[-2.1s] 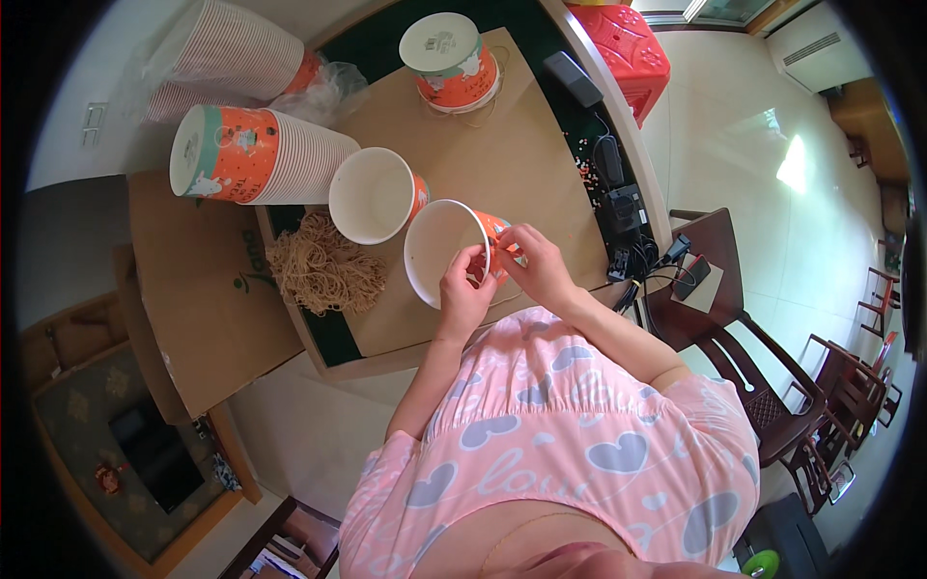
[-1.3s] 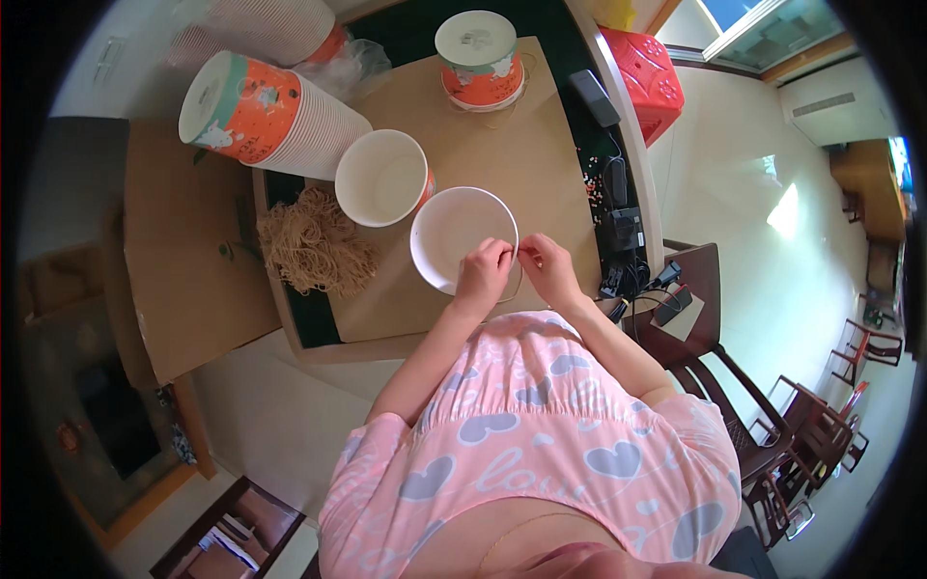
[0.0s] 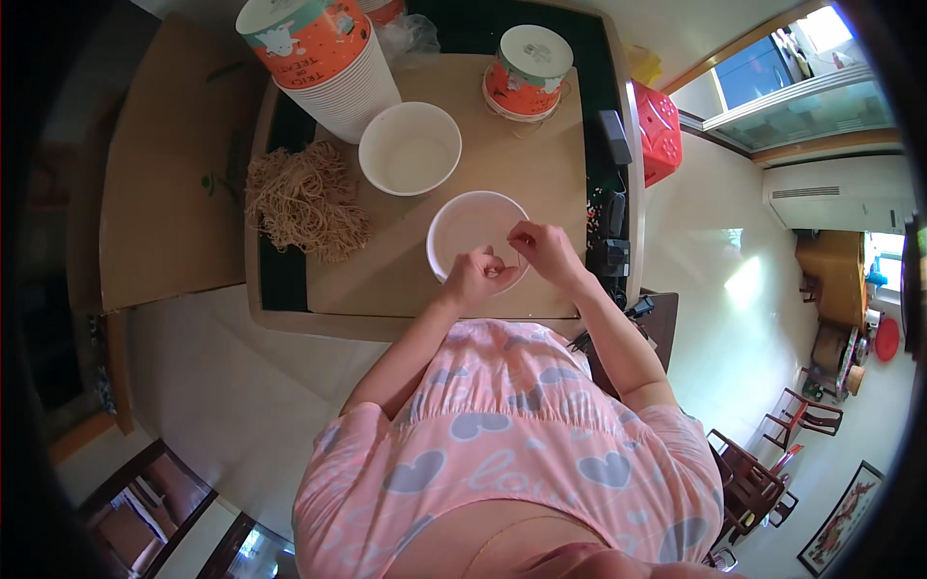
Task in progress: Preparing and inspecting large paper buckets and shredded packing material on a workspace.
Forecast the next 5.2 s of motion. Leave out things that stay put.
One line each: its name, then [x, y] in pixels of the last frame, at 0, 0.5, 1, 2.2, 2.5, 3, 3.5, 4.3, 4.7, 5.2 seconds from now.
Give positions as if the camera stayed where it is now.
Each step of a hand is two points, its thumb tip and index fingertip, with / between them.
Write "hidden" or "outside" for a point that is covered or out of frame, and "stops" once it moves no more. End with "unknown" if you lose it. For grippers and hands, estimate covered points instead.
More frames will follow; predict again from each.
orange paper bucket: [478, 240] [475, 240] [472, 241] [473, 234] [473, 234] [466, 242] [457, 253] stops
piece of tan twine: [514, 256] [513, 254] [506, 252] [502, 255] [493, 268] [485, 266] [479, 270] [469, 277] stops
left hand: [509, 268]/[499, 274] [509, 273]/[516, 265] [502, 253]/[503, 258] [495, 257]/[499, 254] [484, 265]/[483, 260] [480, 268]/[480, 265] [475, 273]/[475, 269] [462, 279]/[462, 276] [461, 278]/[460, 275] [456, 274]/[456, 273]
right hand: [515, 244]/[516, 241] [516, 246]/[517, 243] [515, 256]/[512, 252] [507, 263]/[509, 256] [501, 273]/[505, 256] [493, 274]/[493, 267] [490, 279]/[490, 270] [478, 284]/[480, 279] [476, 283]/[474, 278] [475, 283]/[473, 280]

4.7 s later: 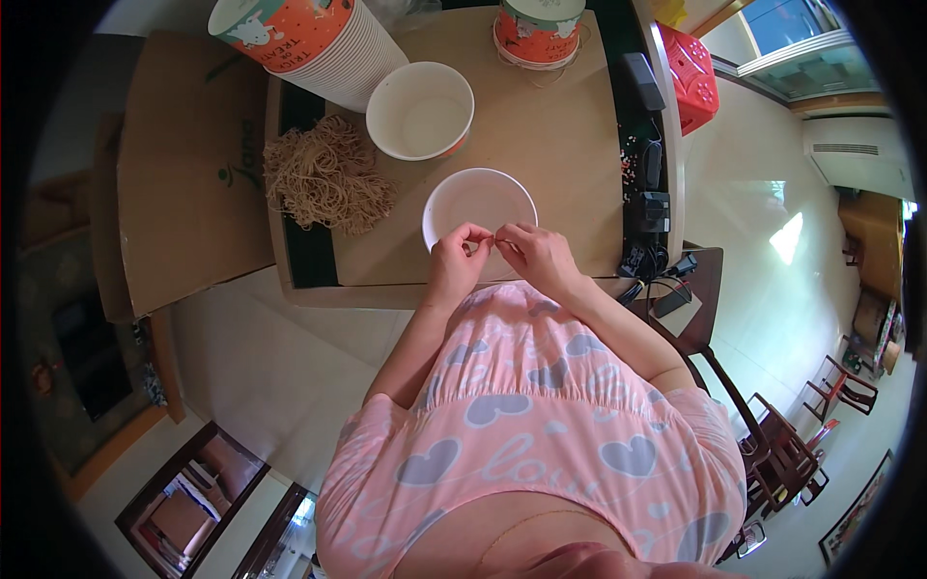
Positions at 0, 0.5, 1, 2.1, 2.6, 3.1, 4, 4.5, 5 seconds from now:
orange paper bucket: [479, 217] [479, 216] [478, 215] [480, 216] [478, 214] [514, 242] [439, 237] [504, 210] [517, 210]
piece of tan twine: [494, 239] [491, 238] [489, 238] [514, 262] [537, 274] [492, 225] [395, 232] [461, 200] [476, 207]
left hand: [488, 240]/[487, 237] [482, 237]/[482, 235] [481, 236]/[477, 234] [508, 266]/[502, 267] [535, 300]/[531, 304] [460, 252]/[471, 251] [393, 253]/[394, 254] [459, 221]/[457, 227] [456, 230]/[472, 241]
right hand: [503, 245]/[501, 240] [502, 245]/[500, 242] [501, 245]/[501, 243] [522, 260]/[523, 252] [533, 251]/[537, 238] [542, 201]/[543, 190] [520, 232]/[511, 236] [557, 262]/[554, 267] [541, 250]/[535, 240]

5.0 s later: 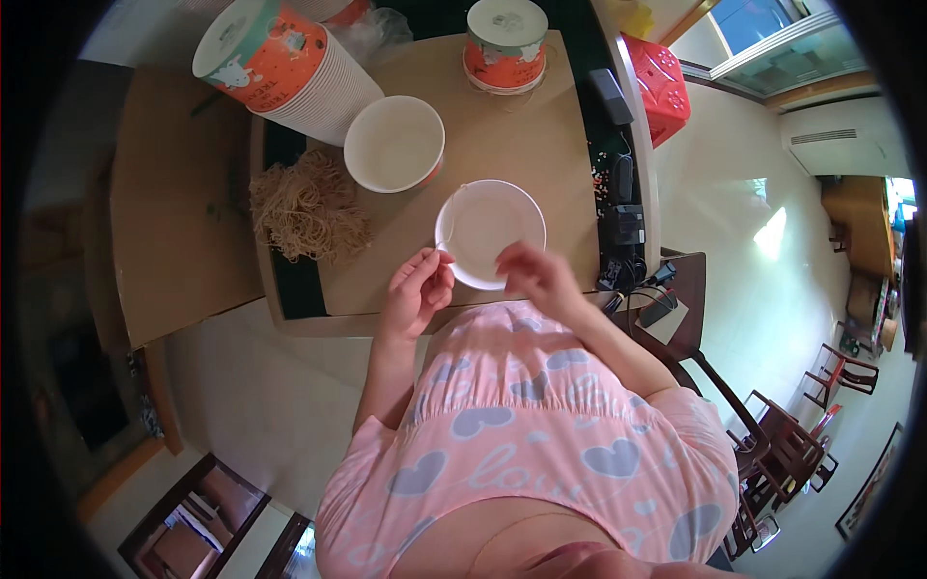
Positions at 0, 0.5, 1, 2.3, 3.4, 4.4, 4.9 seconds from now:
orange paper bucket: [490, 234] [485, 186] [485, 186] [469, 203] [473, 217] [469, 227] [465, 224]
piece of tan twine: [449, 236] [468, 242] [516, 242] [487, 228] [514, 233] [521, 251] [500, 223]
left hand: [431, 259]/[447, 269] [464, 253]/[481, 253] [520, 254]/[531, 257] [486, 228]/[488, 214] [508, 248]/[512, 223] [512, 240]/[515, 231] [494, 220]/[493, 217]
right hand: [515, 272]/[508, 263] [490, 300]/[482, 296] [567, 215]/[565, 205] [501, 227]/[503, 231] [517, 233]/[508, 239] [525, 244]/[524, 247] [511, 229]/[508, 222]

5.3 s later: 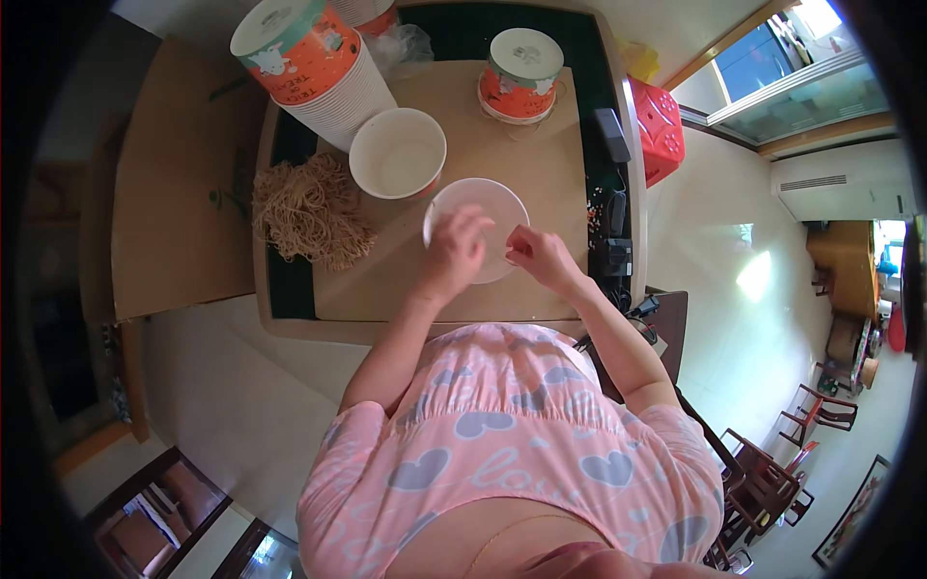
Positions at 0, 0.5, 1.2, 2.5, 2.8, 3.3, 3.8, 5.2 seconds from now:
orange paper bucket: [477, 230] [480, 233] [478, 251] [486, 236] [483, 242] [477, 245] stops
left hand: [478, 241]/[484, 222] [518, 266]/[506, 256] [510, 278]/[506, 273] [520, 267]/[516, 262] [514, 258]/[518, 261] [504, 254]/[510, 256] [508, 256]/[512, 256] [496, 267]/[498, 268]

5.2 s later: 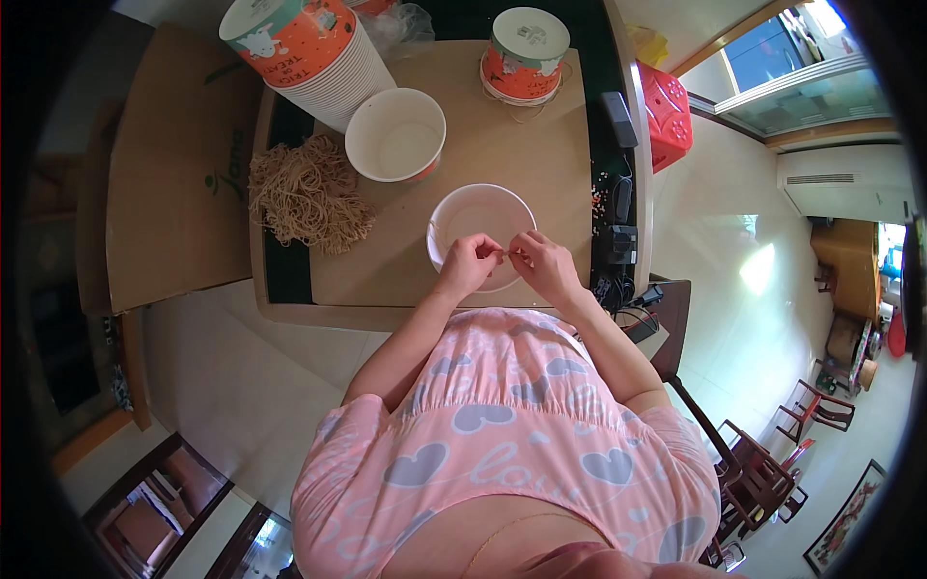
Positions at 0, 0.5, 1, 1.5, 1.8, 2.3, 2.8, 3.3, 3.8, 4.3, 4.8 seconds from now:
orange paper bucket: [481, 234] [484, 236] [486, 235] [485, 236] [482, 236] [484, 235] [481, 234] [480, 234] [476, 237] [470, 248] [493, 257]
piece of tan twine: [507, 253] [503, 251] [503, 253] [503, 252] [501, 253] [506, 254] [501, 258] [500, 254] [503, 254] [520, 271] [488, 229]
left hand: [497, 252]/[499, 253] [498, 252]/[498, 251] [496, 254]/[493, 252] [496, 253]/[494, 250] [492, 254]/[490, 250] [500, 257]/[498, 252] [499, 259]/[497, 253] [494, 254]/[493, 252] [495, 256]/[491, 254] [512, 284]/[504, 290] [437, 221]/[435, 220]
right hand: [515, 255]/[514, 251] [513, 258]/[512, 255] [514, 259]/[514, 256] [515, 259]/[515, 256] [514, 259]/[514, 256] [516, 259]/[515, 256] [511, 259]/[515, 255] [509, 260]/[512, 256] [514, 259]/[516, 253] [530, 269]/[532, 261] [530, 229]/[534, 213]

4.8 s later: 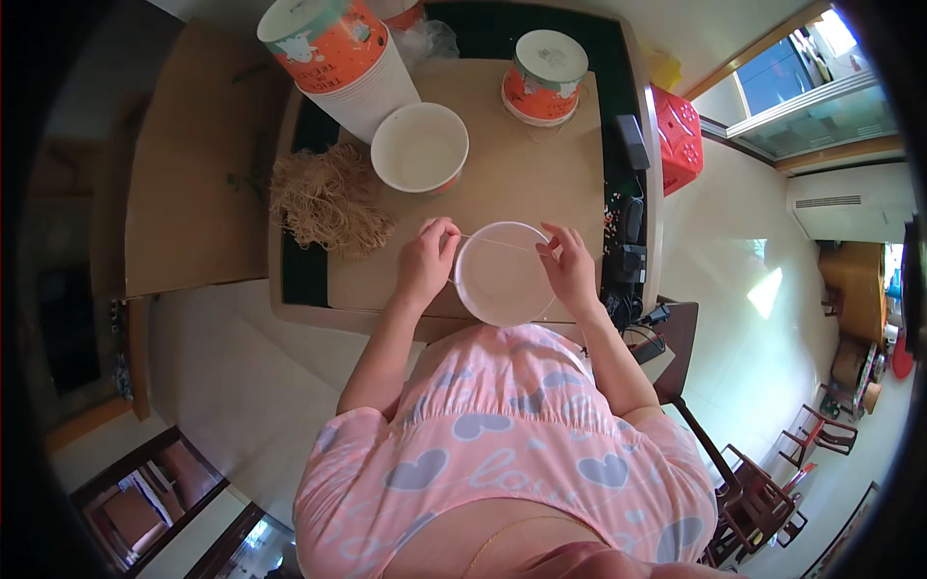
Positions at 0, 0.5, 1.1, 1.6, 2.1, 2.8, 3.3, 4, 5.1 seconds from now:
orange paper bucket: [505, 272] [507, 294] [553, 200] [538, 50] [547, 71] stops
orange paper bucket: [420, 148] [420, 148] [420, 148] [420, 148] [420, 148] [425, 149] [460, 213] [459, 242] [456, 243]
left hand: [454, 234]/[452, 233] [469, 260]/[468, 262] [480, 174]/[480, 178] [531, 62]/[527, 33] [457, 288]/[452, 270] [414, 289]/[406, 276] [340, 225]/[338, 226] [284, 215]/[286, 217] [435, 340]/[434, 338]
right hand: [542, 245]/[547, 230] [528, 246]/[529, 239] [605, 169]/[611, 158] [605, 177]/[606, 158] [570, 224]/[566, 216] [471, 194]/[457, 170] [494, 259]/[493, 250] [501, 296]/[495, 282] [530, 240]/[517, 253]

